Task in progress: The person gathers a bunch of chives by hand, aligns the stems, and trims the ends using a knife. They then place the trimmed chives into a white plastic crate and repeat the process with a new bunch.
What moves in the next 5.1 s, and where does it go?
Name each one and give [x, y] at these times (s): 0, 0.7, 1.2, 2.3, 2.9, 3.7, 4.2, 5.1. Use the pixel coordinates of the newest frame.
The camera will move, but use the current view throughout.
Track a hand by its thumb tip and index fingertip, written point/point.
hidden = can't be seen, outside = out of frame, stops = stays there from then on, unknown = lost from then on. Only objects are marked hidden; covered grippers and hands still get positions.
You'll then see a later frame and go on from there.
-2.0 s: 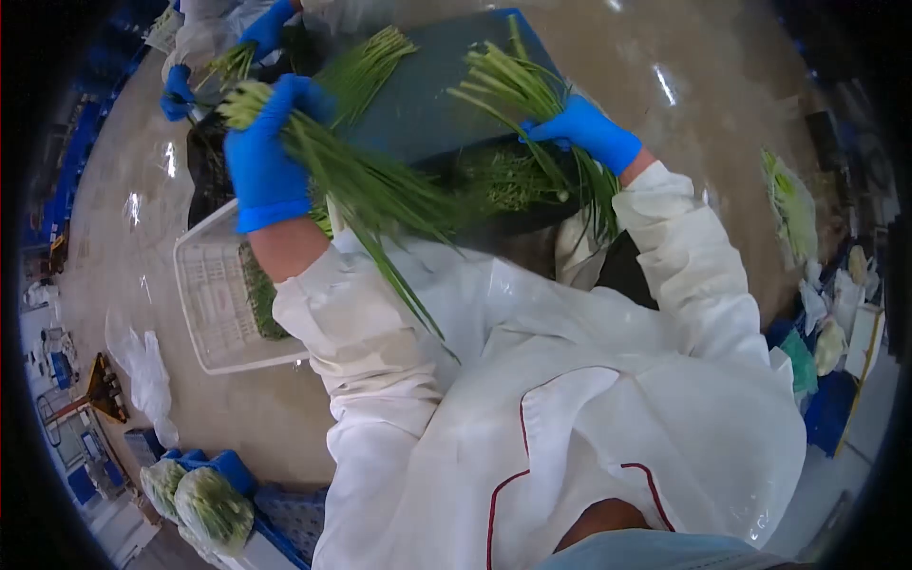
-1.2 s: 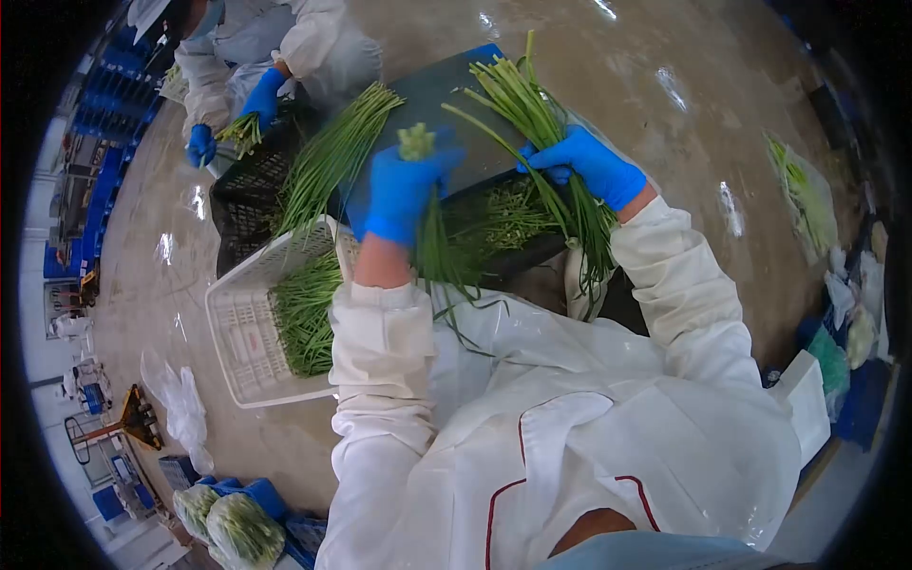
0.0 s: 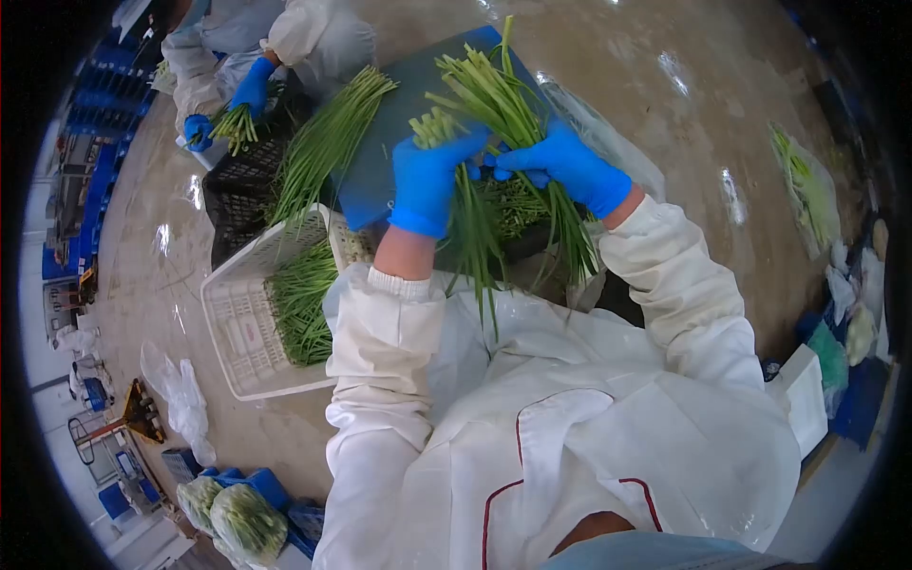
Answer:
neatly aligned bunch of chives: [463, 199] [454, 197] [433, 196] [453, 204] [473, 208] [443, 198] [460, 207] [446, 197]
loose uneven bunch of chives: [534, 150] [546, 139] [557, 137] [534, 133] [543, 133] [540, 130] [550, 133] [553, 133]
left hand: [476, 132]/[469, 129] [467, 134]/[462, 130] [432, 132]/[433, 129] [430, 135]/[438, 132] [493, 152]/[480, 150] [428, 126]/[417, 121] [482, 145]/[474, 141] [450, 132]/[444, 128]
right hand: [499, 155]/[496, 135] [511, 157]/[510, 128] [527, 161]/[525, 139] [525, 146]/[530, 121] [529, 160]/[531, 133] [524, 152]/[525, 128] [530, 157]/[530, 133] [532, 156]/[532, 131]

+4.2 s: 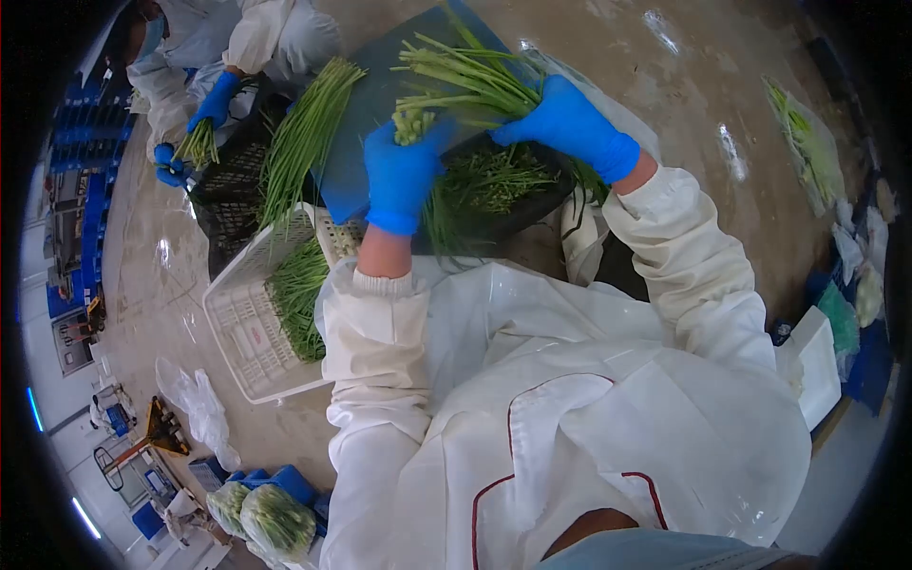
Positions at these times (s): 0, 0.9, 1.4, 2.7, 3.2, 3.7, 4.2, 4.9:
neatly aligned bunch of chives: [432, 192] [415, 184] [443, 210] [441, 178] [407, 163] [403, 185] [461, 181] [464, 188]
loose uneven bunch of chives: [520, 103] [523, 102] [508, 111] [536, 95] [538, 93] [549, 67] [529, 100] [527, 106]
left hand: [448, 125]/[439, 121] [410, 117]/[404, 113] [467, 136]/[461, 126] [437, 119]/[428, 91] [386, 107]/[396, 98] [430, 139]/[424, 105] [495, 162]/[493, 134] [494, 159]/[492, 140]
right hand: [501, 131]/[500, 105] [501, 130]/[500, 103] [496, 140]/[495, 111] [505, 119]/[492, 107] [508, 115]/[504, 98] [509, 90]/[508, 79] [495, 133]/[484, 100] [506, 137]/[494, 119]

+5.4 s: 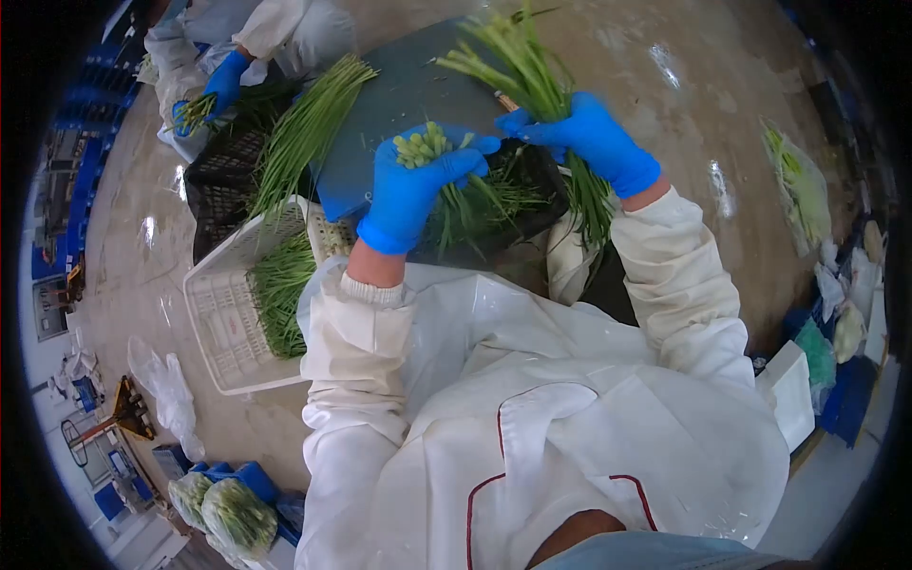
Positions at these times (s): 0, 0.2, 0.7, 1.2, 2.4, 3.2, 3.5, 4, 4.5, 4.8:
neatly aligned bunch of chives: [449, 185] [441, 173] [441, 180] [447, 183] [392, 191] [403, 185] [431, 195] [418, 184] [452, 193] [419, 176]
loose uneven bunch of chives: [556, 114] [551, 114] [522, 129] [535, 120] [586, 109] [579, 111] [562, 115] [578, 104] stops
left hand: [471, 151]/[480, 139] [446, 134]/[454, 118] [443, 128]/[442, 112] [453, 135]/[447, 125] [384, 117]/[381, 114] [402, 112]/[401, 102] [455, 138]/[453, 137] [407, 111]/[410, 102] [477, 134]/[470, 107] [401, 109]/[398, 100]
right hand: [526, 126]/[519, 121] [520, 125]/[507, 110] [499, 147]/[481, 133] [508, 120]/[499, 108] [554, 104]/[548, 115] [550, 112]/[538, 117] [532, 135]/[524, 131] [542, 107]/[535, 107] [531, 118]/[527, 111] [544, 110]/[542, 113]

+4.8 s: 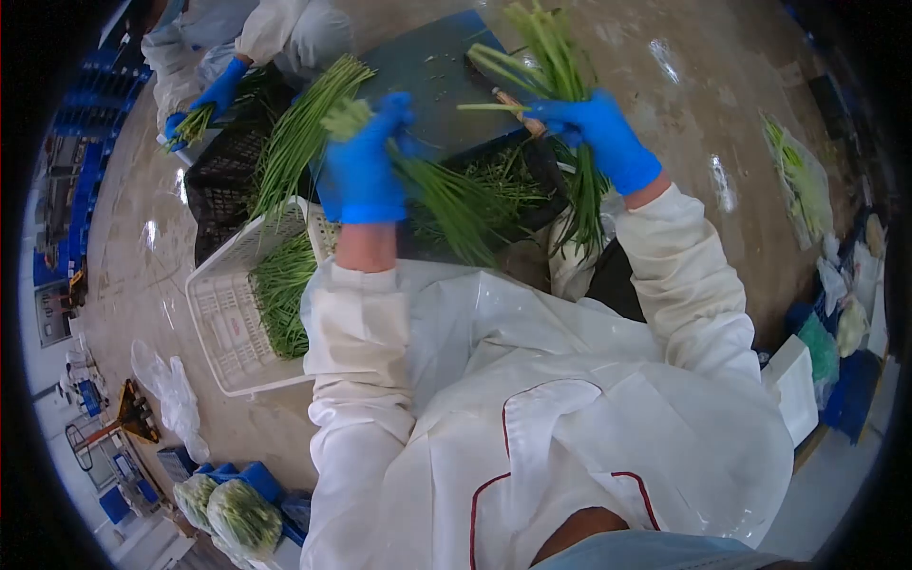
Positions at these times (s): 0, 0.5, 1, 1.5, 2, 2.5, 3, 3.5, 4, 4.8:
neatly aligned bunch of chives: [418, 174] [452, 200] [438, 192] [461, 202] [455, 191] [444, 200] [452, 159] [458, 179] [409, 162] [446, 178]
loose uneven bunch of chives: [574, 103] [564, 106] [578, 106] [570, 110] [567, 106] [598, 97] [550, 117] [527, 135] [572, 111] [564, 116]
left hand: [397, 108]/[395, 98] [487, 146]/[480, 135] [455, 127]/[451, 120] [487, 145]/[486, 134] [461, 132]/[468, 128] [467, 141]/[459, 135] [433, 101]/[440, 94] [463, 126]/[456, 98] [379, 98]/[373, 96] [443, 123]/[435, 92]
right hand: [541, 105]/[539, 108] [528, 122]/[527, 113] [536, 118]/[535, 95] [533, 125]/[529, 95] [532, 125]/[529, 91] [566, 90]/[561, 94] [518, 114]/[498, 107] [500, 150]/[488, 120] [538, 107]/[524, 109] [530, 108]/[518, 112]

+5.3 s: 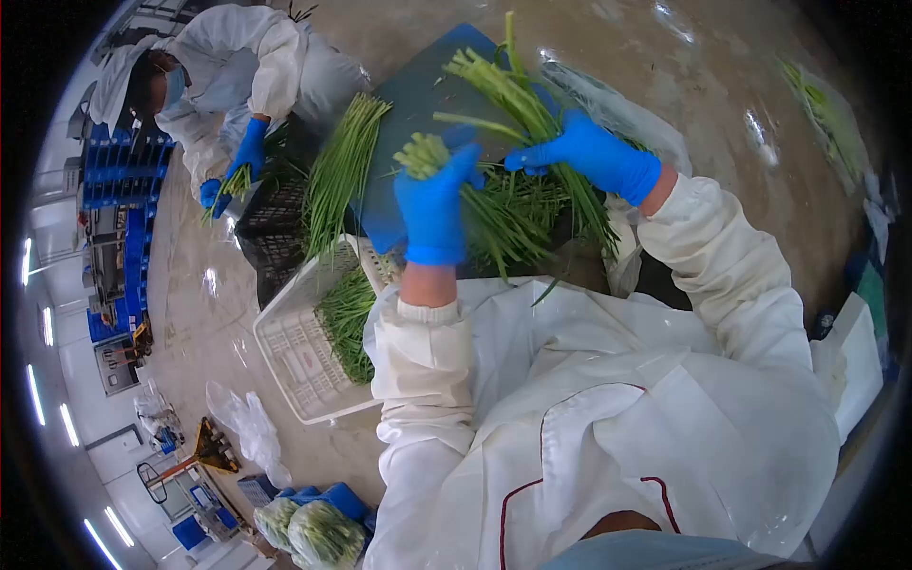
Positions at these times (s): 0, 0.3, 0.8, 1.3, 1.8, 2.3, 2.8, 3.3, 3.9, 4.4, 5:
neatly aligned bunch of chives: [475, 204] [479, 206] [469, 214] [439, 205] [478, 207] [449, 211] [482, 215] [478, 209] [445, 211] [460, 209] [315, 285]
loose uneven bunch of chives: [546, 133] [544, 130] [561, 119] [566, 119] [553, 124] [565, 112] [561, 125] [572, 112] [583, 106] [597, 88] [532, 121]
left hand: [461, 149]/[460, 139] [475, 154]/[470, 150] [473, 156]/[457, 142] [404, 153]/[399, 151] [480, 155]/[477, 139] [446, 154]/[433, 135] [483, 163]/[480, 150] [472, 153]/[469, 143] [428, 153]/[426, 142] [455, 153]/[448, 139] [194, 325]/[196, 312]
right hand: [518, 159]/[506, 125] [516, 145]/[513, 116] [537, 135]/[528, 140] [537, 131]/[533, 140] [529, 150]/[522, 138] [542, 137]/[538, 130] [538, 153]/[526, 123] [546, 145]/[540, 129] [555, 131]/[552, 110] [563, 111]/[560, 106] [500, 130]/[508, 126]

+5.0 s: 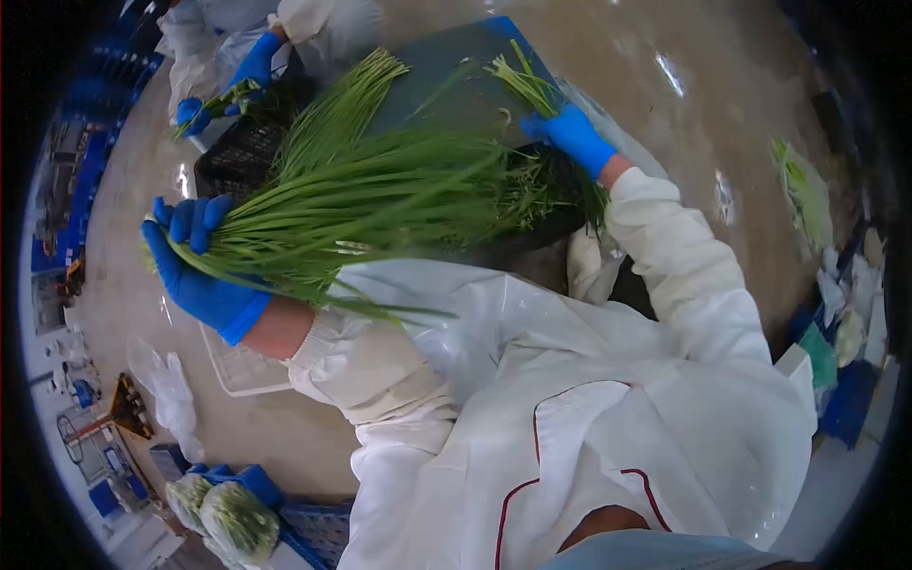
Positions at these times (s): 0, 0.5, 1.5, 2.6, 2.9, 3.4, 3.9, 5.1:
neatly aligned bunch of chives: [321, 214] [261, 238] [418, 170] [500, 162] [495, 158] [506, 162] [494, 157] [523, 138]
loose uneven bunch of chives: [559, 121] [447, 194] [579, 111] [611, 117] [607, 116] [605, 120] [613, 115] [645, 111]
left hand: [148, 231]/[158, 213] [141, 311]/[141, 282] [408, 99]/[406, 90] [505, 78]/[505, 73] [507, 82]/[504, 75] [525, 95]/[524, 86] [493, 80]/[491, 78] [488, 83]/[487, 37]
right hand: [527, 120]/[531, 119] [411, 201]/[413, 183] [552, 90]/[534, 104] [585, 110]/[565, 101] [580, 108]/[560, 95] [581, 103]/[562, 95] [588, 104]/[571, 100] [625, 96]/[609, 100]

